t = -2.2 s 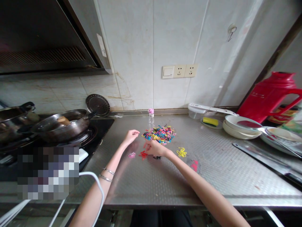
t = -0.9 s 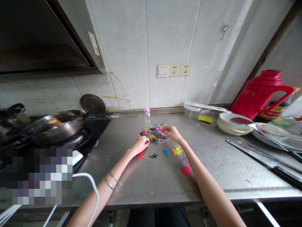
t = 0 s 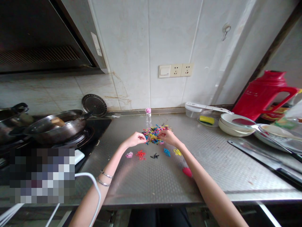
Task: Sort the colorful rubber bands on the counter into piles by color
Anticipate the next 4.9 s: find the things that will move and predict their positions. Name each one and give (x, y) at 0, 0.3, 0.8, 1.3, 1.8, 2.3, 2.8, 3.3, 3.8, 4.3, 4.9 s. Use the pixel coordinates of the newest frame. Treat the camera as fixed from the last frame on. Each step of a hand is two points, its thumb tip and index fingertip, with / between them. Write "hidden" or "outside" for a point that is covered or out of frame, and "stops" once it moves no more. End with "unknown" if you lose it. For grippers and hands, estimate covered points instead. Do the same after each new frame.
red rubber band: (145, 140) (141, 150) hidden hidden hidden hidden hidden hidden hidden hidden hidden
yellow rubber band: hidden hidden (149, 140) (152, 138) (178, 144) hidden hidden hidden hidden hidden hidden
yellow rubber band: hidden hidden hidden hidden hidden hidden (140, 136) (141, 134) (175, 148) hidden hidden
left hand: (146, 142)/(146, 143) (140, 150)/(141, 151) (140, 142)/(140, 144) (140, 139)/(140, 141) (138, 136)/(139, 134) (138, 137)/(139, 136) (139, 137)/(140, 136) (141, 134)/(141, 135) (175, 149)/(175, 149) (163, 139)/(164, 140) (141, 132)/(142, 133)
right hand: (161, 137)/(158, 137) (154, 141)/(150, 139) (152, 141)/(150, 141) (153, 139)/(152, 140) (180, 142)/(178, 141) (177, 138)/(173, 136) (170, 134)/(167, 134) (172, 133)/(169, 133) (175, 133)/(172, 132) (171, 139)/(167, 138) (167, 140)/(163, 140)

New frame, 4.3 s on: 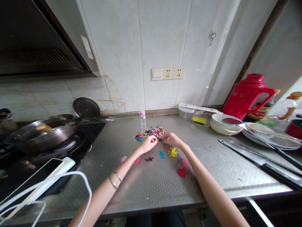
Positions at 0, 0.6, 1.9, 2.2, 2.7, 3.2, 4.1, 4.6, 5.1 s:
red rubber band: hidden hidden hidden hidden hidden hidden hidden (138, 140) (138, 149)
left hand: (157, 141)/(158, 142) (136, 135)/(136, 136) (134, 138)/(134, 138) (135, 139)/(135, 139) (134, 137)/(135, 138) (135, 143)/(136, 145) (135, 146)/(136, 145) (137, 141)/(138, 142) (138, 148)/(138, 149)
right hand: (165, 141)/(161, 140) (162, 142)/(158, 142) (172, 140)/(170, 139) (171, 140)/(167, 140) (169, 141)/(166, 141) (168, 142)/(164, 141) (166, 140)/(164, 140) stops

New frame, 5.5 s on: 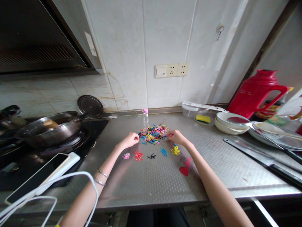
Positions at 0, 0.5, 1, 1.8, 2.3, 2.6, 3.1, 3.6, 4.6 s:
red rubber band: hidden (138, 140) (137, 150) hidden hidden hidden hidden hidden hidden
blue rubber band: hidden hidden hidden (162, 137) (161, 141) (162, 144) (162, 149) hidden hidden
left hand: (139, 141)/(139, 142) (138, 141)/(138, 143) (137, 149)/(137, 150) (161, 139)/(160, 140) (161, 141)/(161, 142) (161, 146)/(161, 147) (161, 149)/(161, 148) (140, 135)/(141, 136) (139, 140)/(139, 142)
right hand: (169, 138)/(167, 137) (169, 138)/(167, 137) (169, 138)/(167, 137) (165, 136)/(164, 136) (165, 137)/(163, 136) (167, 135)/(165, 135) (167, 136)/(165, 135) (160, 143)/(158, 141) (162, 141)/(158, 141)

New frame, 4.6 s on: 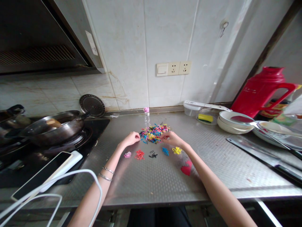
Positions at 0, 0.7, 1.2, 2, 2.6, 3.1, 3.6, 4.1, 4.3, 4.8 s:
black rubber band: (140, 139) (156, 149) hidden hidden hidden hidden hidden hidden hidden hidden
pink rubber band: hidden hidden hidden (160, 140) (131, 148) hidden hidden hidden hidden hidden
blue rubber band: hidden hidden hidden hidden hidden hidden (144, 142) (157, 146) (167, 152) hidden
left hand: (141, 139)/(140, 141) (156, 148)/(156, 149) (156, 143)/(156, 144) (137, 135)/(137, 137) (129, 139)/(129, 141) (133, 142)/(133, 143) (144, 142)/(145, 142) (157, 146)/(157, 148) (165, 151)/(166, 151) (145, 136)/(147, 136)
right hand: (163, 140)/(160, 141) (164, 140)/(161, 140) (166, 139)/(162, 139) (164, 141)/(160, 142) (136, 150)/(129, 150) (155, 142)/(150, 141) (175, 138)/(172, 136) (175, 138)/(172, 136) (176, 138)/(172, 136) (173, 136)/(170, 134)

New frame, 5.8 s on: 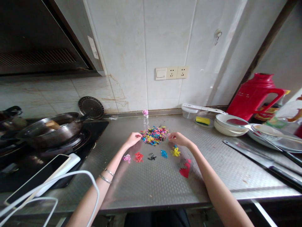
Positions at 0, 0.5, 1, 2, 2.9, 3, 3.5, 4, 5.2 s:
yellow rubber band: (168, 138) (170, 142) (174, 147) hidden hidden hidden hidden hidden hidden
pink rubber band: hidden hidden hidden hidden (144, 141) (144, 141) (143, 141) (136, 137) hidden
left hand: (141, 137)/(143, 138) (141, 138)/(142, 138) (140, 138)/(142, 138) (143, 142)/(144, 141) (144, 141)/(145, 142) (145, 142)/(145, 142) (144, 141)/(145, 142) (135, 139)/(135, 140) (118, 158)/(119, 159)
right hand: (169, 139)/(169, 141) (170, 143)/(169, 143) (175, 146)/(174, 145) (167, 149)/(165, 149) (169, 141)/(165, 141) (169, 140)/(166, 141) (170, 139)/(166, 140) (175, 135)/(173, 133) (172, 136)/(170, 136)

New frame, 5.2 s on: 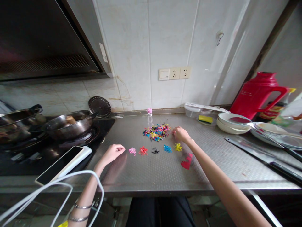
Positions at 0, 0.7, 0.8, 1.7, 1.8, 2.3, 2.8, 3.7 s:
left hand: (125, 150)/(126, 151) (122, 154)/(123, 154) (122, 154)/(123, 154) (126, 148)/(126, 148) (130, 145)/(131, 146) (155, 140)/(156, 139) (156, 139)/(157, 141) (170, 139)/(170, 138)
right hand: (175, 132)/(173, 133) (172, 131)/(172, 132) (170, 131)/(170, 132) (149, 143)/(146, 142) (158, 140)/(155, 138) (176, 135)/(173, 134) (177, 136)/(174, 135) (179, 135)/(176, 134)

